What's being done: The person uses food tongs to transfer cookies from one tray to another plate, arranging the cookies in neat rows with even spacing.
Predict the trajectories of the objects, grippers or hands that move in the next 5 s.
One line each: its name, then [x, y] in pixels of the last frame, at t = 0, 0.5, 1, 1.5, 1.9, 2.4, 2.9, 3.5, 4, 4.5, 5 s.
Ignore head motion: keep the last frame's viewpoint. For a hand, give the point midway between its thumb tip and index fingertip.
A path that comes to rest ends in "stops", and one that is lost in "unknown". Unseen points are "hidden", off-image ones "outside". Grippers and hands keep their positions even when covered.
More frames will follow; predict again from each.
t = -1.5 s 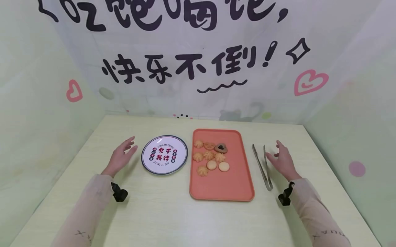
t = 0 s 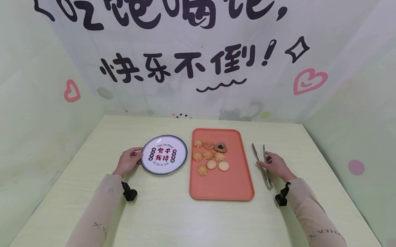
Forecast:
metal food tongs: [263, 167] [263, 166] [263, 166] [264, 165] [267, 163] [267, 159] [266, 149] [259, 144] [254, 147] [249, 151] [243, 153]
right hand: [263, 158] [263, 158] [261, 161] [263, 160] [266, 154] [265, 151] [264, 145] [258, 144] [250, 148] [246, 151] [240, 153]

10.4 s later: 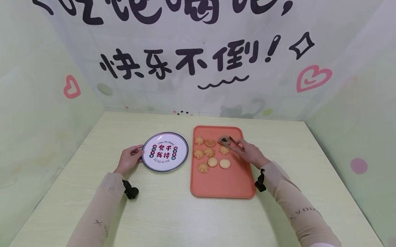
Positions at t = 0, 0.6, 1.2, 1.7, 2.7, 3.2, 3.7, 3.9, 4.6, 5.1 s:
metal food tongs: [240, 152] [240, 152] [240, 151] [242, 150] [242, 147] [243, 143] [241, 144] [240, 143] [245, 147] [243, 146]

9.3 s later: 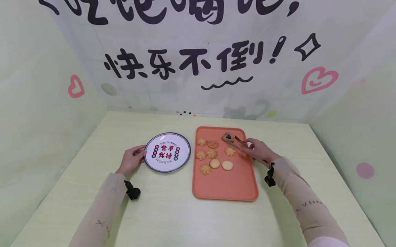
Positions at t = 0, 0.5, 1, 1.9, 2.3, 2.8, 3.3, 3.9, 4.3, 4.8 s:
metal food tongs: [245, 150] [242, 146] [241, 145] [239, 145] [236, 144] [235, 144] [236, 144] [226, 141] [209, 141] [188, 144]
brown heart cookie with dark center: [228, 137] [226, 135] [224, 135] [222, 134] [221, 134] [220, 134] [220, 134] [209, 128] [190, 131] [170, 136]
right hand: [242, 146] [238, 143] [237, 142] [234, 142] [231, 141] [231, 142] [231, 142] [221, 138] [203, 144] [182, 144]

